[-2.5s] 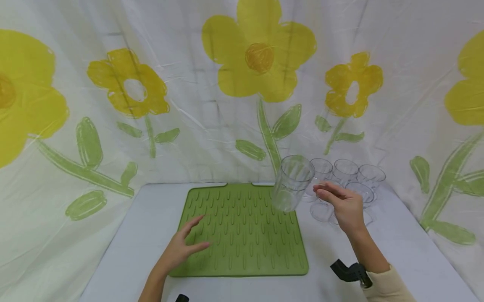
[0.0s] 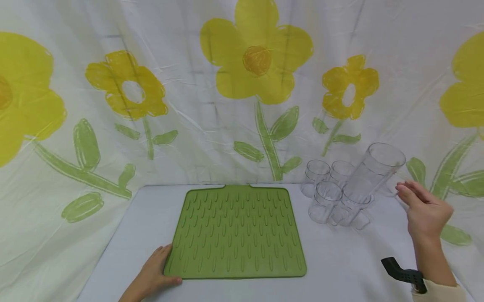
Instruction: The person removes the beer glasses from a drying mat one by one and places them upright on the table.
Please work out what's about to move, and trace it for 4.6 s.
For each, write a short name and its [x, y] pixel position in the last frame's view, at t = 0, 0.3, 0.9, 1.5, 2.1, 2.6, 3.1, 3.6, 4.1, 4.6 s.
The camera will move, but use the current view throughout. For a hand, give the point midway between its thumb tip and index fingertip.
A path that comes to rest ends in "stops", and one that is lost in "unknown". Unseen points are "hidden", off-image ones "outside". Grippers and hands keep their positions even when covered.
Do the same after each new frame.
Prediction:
clear beer glass with handle: [374, 172] [386, 173] [399, 178] [398, 193] [391, 206] [380, 214] stops
right hand: [400, 181] [413, 183] [425, 192] [421, 208] [413, 221] [400, 230] [398, 229] stops

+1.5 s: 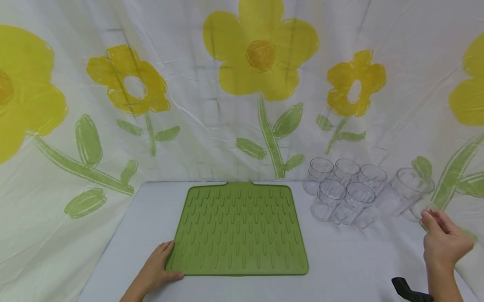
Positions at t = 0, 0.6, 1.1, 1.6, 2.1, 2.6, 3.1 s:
clear beer glass with handle: [403, 192] [396, 205] [385, 214] stops
right hand: [427, 207] [418, 221] [405, 229] [402, 228] stops

